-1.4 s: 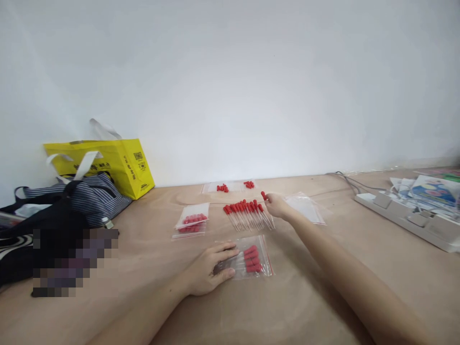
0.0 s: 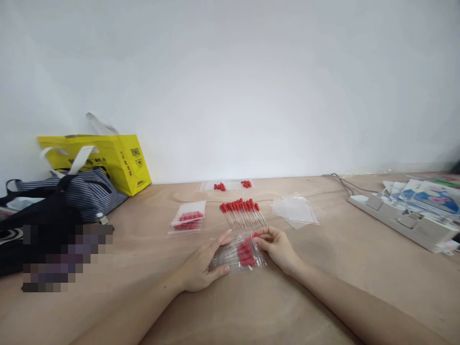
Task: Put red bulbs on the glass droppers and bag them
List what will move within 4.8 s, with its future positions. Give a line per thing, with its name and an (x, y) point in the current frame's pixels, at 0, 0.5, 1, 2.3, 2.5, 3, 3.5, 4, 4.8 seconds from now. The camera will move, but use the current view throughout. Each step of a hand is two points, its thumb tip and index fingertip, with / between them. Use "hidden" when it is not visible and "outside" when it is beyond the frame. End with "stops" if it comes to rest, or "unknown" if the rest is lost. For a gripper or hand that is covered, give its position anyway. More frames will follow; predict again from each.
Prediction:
clear zip bag of droppers: (239, 253) (238, 252) (240, 250) (220, 235) (220, 236) (221, 236) (221, 233) (218, 234) (219, 237)
glass dropper with red bulb: (246, 241) (235, 246) (235, 243) hidden hidden hidden hidden hidden hidden
left hand: (225, 268)/(230, 231) (225, 268)/(230, 233) (225, 266)/(236, 246) (210, 253)/(215, 251) (210, 253)/(214, 251) (208, 253)/(213, 252) (222, 246)/(226, 248) (223, 245)/(226, 247) (206, 251)/(205, 254)
right hand: (253, 238)/(257, 236) (245, 237)/(248, 239) (256, 239)/(253, 230) (239, 252)/(238, 244) (240, 245)/(242, 245) (240, 243)/(241, 244) (235, 243)/(236, 245) (233, 243)/(235, 248) (235, 248)/(237, 253)

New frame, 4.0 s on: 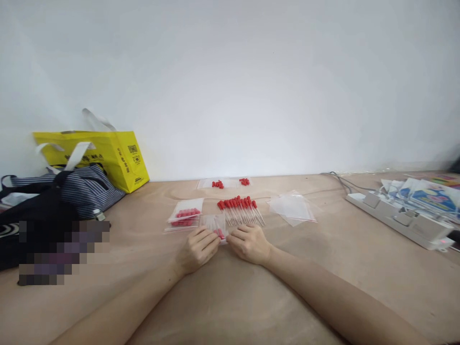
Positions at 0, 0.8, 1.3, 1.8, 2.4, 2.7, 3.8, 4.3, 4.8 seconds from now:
clear zip bag of droppers: (213, 230) (213, 233) (216, 238) (210, 235) (175, 213) (164, 214) stops
clear zip bag: hidden hidden hidden (292, 207) (292, 207) (289, 207) (229, 243) (230, 254) (229, 255)
left hand: (219, 241)/(222, 243) (202, 248)/(201, 250) (200, 229)/(197, 237) (204, 231)/(205, 222) (164, 212)/(164, 208) (160, 213)/(161, 211) (218, 245)/(226, 239) (221, 263)/(227, 247) (226, 273)/(232, 246)
right hand: (229, 240)/(231, 244) (231, 245)/(233, 250) (239, 244)/(240, 251) (239, 260)/(234, 254) (246, 241)/(241, 242) (276, 213)/(279, 208) (224, 262)/(226, 263) (259, 209)/(261, 207) (255, 207)/(257, 204)

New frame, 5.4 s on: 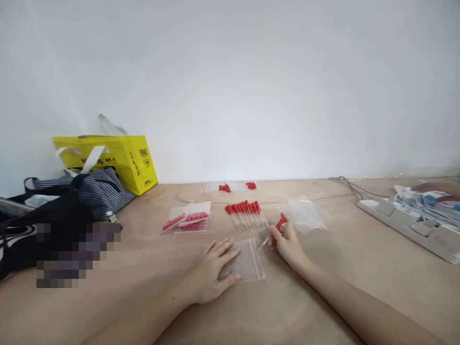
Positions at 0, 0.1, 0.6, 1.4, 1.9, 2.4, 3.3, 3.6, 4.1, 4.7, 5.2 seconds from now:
glass dropper with red bulb: (272, 234) (270, 234) (247, 250) (237, 266) (241, 267) (241, 266) (240, 262) stops
glass dropper with red bulb: (262, 214) (262, 214) (262, 214) (262, 214) (262, 214) (264, 209) (268, 239) (280, 231) (263, 238) (241, 255) (238, 255)
right hand: (272, 224)/(280, 213) (271, 224)/(277, 216) (257, 244)/(258, 238) (252, 259)/(254, 260) (256, 205)/(259, 202) (255, 203)/(259, 206) (275, 227)/(279, 220) (283, 223)/(288, 216) (272, 228)/(276, 227) (250, 250)/(253, 254) (266, 220)/(266, 219)

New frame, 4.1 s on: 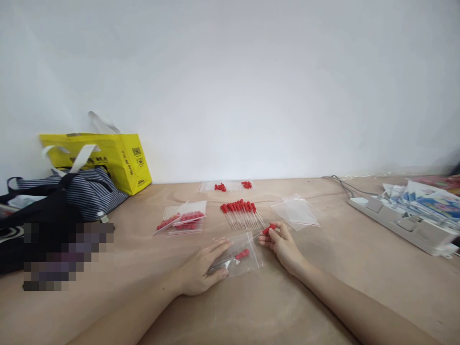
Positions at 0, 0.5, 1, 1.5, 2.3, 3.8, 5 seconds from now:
glass dropper with red bulb: (257, 236) (236, 253) (232, 254) (232, 255) (232, 252) hidden hidden
glass dropper with red bulb: (258, 214) (258, 214) (258, 214) (260, 210) (252, 245) (236, 260) (234, 259)
glass dropper with red bulb: hidden hidden hidden hidden (255, 214) (257, 216) (261, 229)
left hand: (226, 272)/(232, 243) (225, 272)/(233, 243) (225, 272)/(235, 254) (225, 275)/(235, 255) (227, 271)/(234, 251) (226, 270)/(236, 254) (226, 270)/(232, 245)
right hand: (266, 227)/(271, 225) (245, 248)/(248, 252) (261, 218)/(261, 218) (258, 212)/(258, 206) (261, 234)/(260, 233) (257, 220)/(257, 218) (264, 222)/(271, 221)

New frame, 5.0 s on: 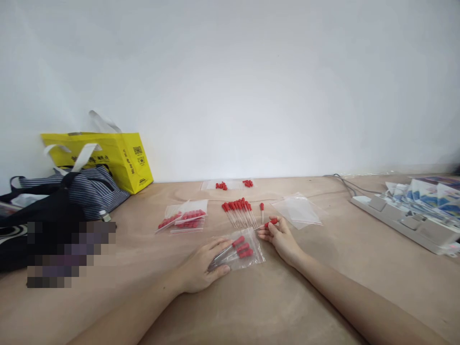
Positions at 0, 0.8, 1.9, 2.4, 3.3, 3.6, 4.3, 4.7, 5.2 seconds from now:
glass dropper with red bulb: (262, 227) (247, 237) (233, 243) (230, 248) (229, 247) (229, 246) hidden hidden hidden
glass dropper with red bulb: (262, 213) (262, 213) (262, 213) (263, 213) (273, 227) (270, 231) (254, 245) (244, 254) (236, 259)
right hand: (266, 221)/(272, 220) (257, 228)/(257, 229) (245, 237)/(244, 235) (260, 220)/(261, 221) (277, 218)/(279, 209) (273, 223)/(277, 215) (263, 234)/(266, 232) (255, 250)/(252, 246) (249, 255)/(253, 255)

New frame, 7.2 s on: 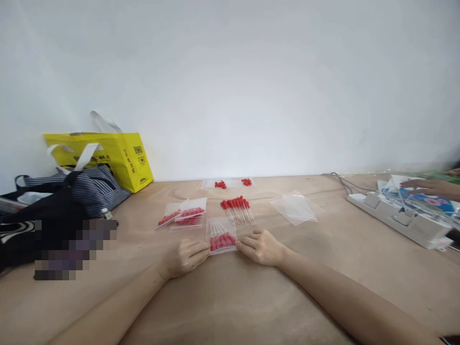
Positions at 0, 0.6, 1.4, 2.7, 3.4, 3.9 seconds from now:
clear zip bag: (221, 236) (221, 235) (222, 233) (221, 240) (256, 215) (273, 205)
left hand: (208, 253)/(212, 254) (207, 251)/(212, 253) (226, 245)/(231, 247) (216, 235)/(211, 231) (237, 236)/(236, 225) (216, 246)/(219, 243)
right hand: (242, 248)/(238, 248) (241, 247)/(239, 246) (237, 245)/(239, 247) (240, 249)/(238, 254) (255, 214)/(258, 210) (282, 204)/(291, 203)

